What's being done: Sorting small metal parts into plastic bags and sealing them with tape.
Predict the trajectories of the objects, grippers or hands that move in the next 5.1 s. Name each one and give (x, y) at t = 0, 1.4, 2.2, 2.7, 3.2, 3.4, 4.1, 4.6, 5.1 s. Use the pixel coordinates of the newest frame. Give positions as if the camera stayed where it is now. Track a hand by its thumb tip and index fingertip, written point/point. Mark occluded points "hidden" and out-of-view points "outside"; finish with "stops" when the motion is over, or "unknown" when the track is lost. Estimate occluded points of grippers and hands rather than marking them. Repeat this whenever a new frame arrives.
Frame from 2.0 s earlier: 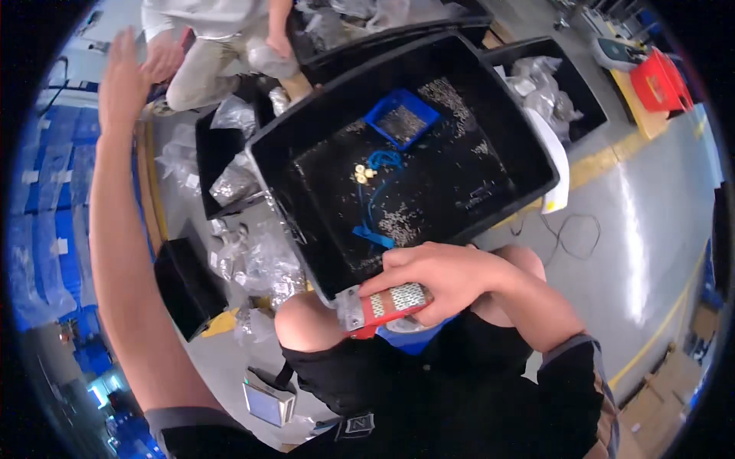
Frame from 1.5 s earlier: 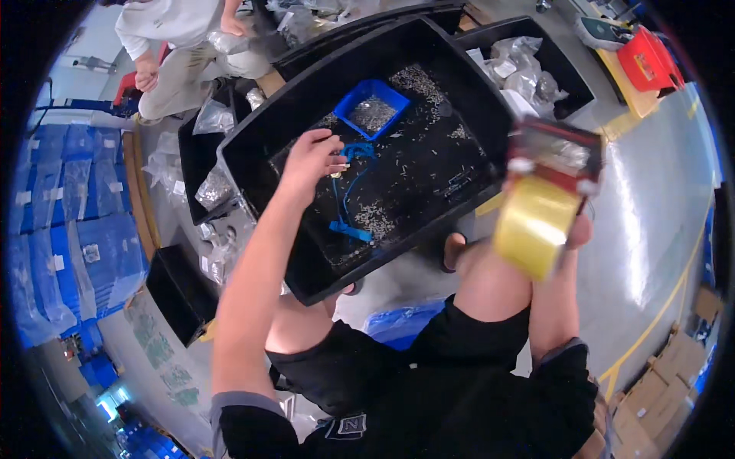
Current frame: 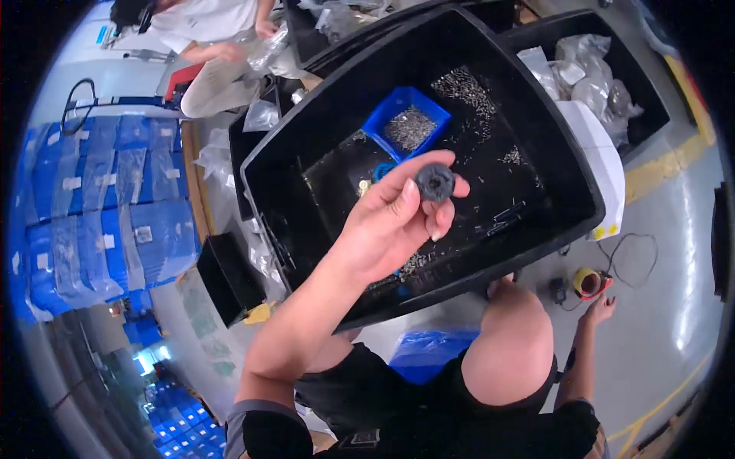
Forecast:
red tape dispenser with yellowish tape: (591, 283) hidden (584, 296) stops
dark ring-shaped magnet: (435, 181) (346, 207) hidden hidden hidden hidden hidden hidden hidden
cream plastic roller with small wheels: (364, 187) (364, 187) (364, 187) (366, 179) (266, 252) (267, 266) (244, 250) (255, 226) (276, 212)
left hand: (410, 184)/(443, 152) (323, 227)/(315, 206) (293, 217)/(274, 193) (362, 188)/(361, 173) (271, 252)/(273, 227) (271, 266)/(267, 228) (242, 252)/(244, 223) (254, 230)/(267, 204) (279, 222)/(273, 198)
right hand: (603, 288)/(614, 293) (373, 206)/(374, 186) (536, 350)/(536, 336) (564, 289)/(565, 273) (548, 247)/(546, 208) (346, 256)/(328, 227) (270, 250)/(261, 224) (278, 242)/(269, 206) (300, 227)/(295, 193)

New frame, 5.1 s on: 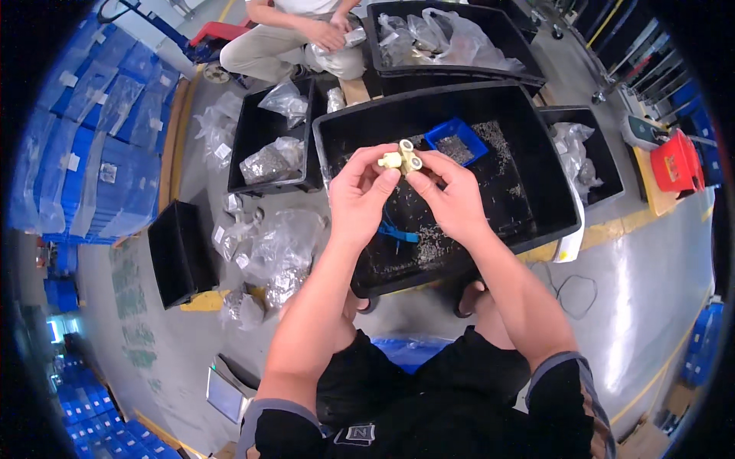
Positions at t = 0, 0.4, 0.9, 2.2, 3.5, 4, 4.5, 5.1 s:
cream plastic roller with small wheels: (402, 158) (401, 160) (362, 134) (381, 137) (376, 141) (375, 143) (379, 148) (381, 146)
left hand: (395, 169)/(394, 149) (394, 168)/(396, 149) (354, 143)/(364, 134) (366, 140)/(371, 133) (363, 143)/(368, 138) (364, 147)/(369, 143) (370, 151)/(370, 144) (386, 159)/(377, 136)
right hand: (408, 180)/(409, 154) (413, 169)/(404, 142) (401, 162)/(391, 144) (403, 160)/(400, 139) (442, 127)/(410, 123) (427, 146)/(422, 182) (410, 154)/(412, 120) (398, 157)/(392, 144)

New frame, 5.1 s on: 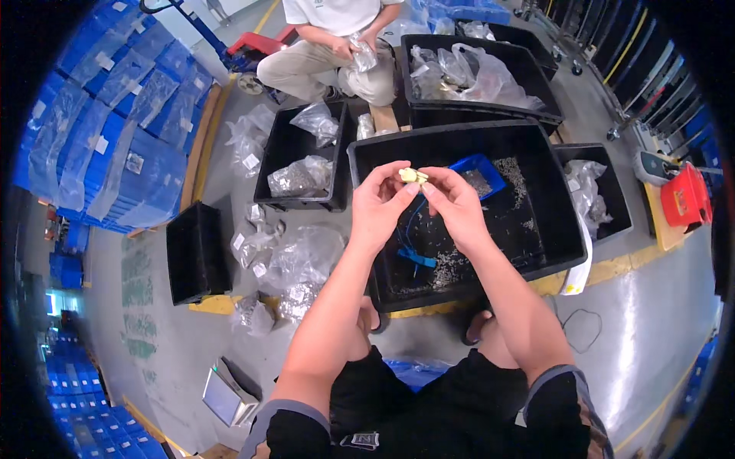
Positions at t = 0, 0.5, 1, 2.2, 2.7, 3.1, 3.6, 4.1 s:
cream plastic roller with small wheels: (412, 176) (418, 176) (423, 180) (405, 280) (635, 425) hidden hidden hidden
left hand: (415, 187)/(408, 165) (415, 184)/(414, 165) (427, 192)/(420, 179) (394, 297)/(388, 286) (634, 423)/(634, 413) unknown
right hand: (426, 187)/(421, 174) (427, 189)/(427, 173) (434, 183)/(435, 161) (422, 290)/(432, 259) (638, 436)/(641, 417) unknown

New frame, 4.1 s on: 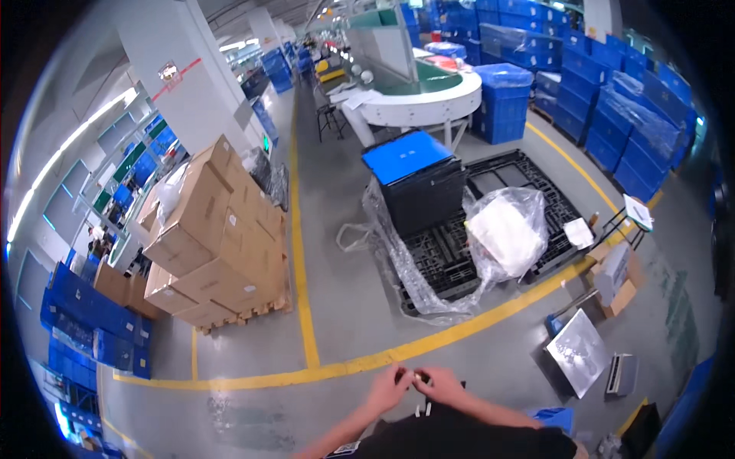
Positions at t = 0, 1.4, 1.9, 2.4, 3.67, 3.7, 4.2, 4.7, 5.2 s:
cream plastic roller with small wheels: (415, 376) (326, 103) (355, 55) (365, 5) outside outside hidden hidden hidden
left hand: (411, 378)/(407, 376) (258, 243)/(260, 245) (309, 111)/(310, 112) (313, 125)/(314, 129) (325, 114)/(326, 118) (324, 114)/(325, 119) (323, 124)/(324, 129) (317, 144)/(318, 150) (331, 129)/(331, 132)
right hand: (415, 382)/(416, 376) (327, 103)/(324, 107) (355, 57)/(354, 58) (366, 6)/(366, 8) outside outside outside (367, 48)/(366, 48) (361, 175)/(367, 179)

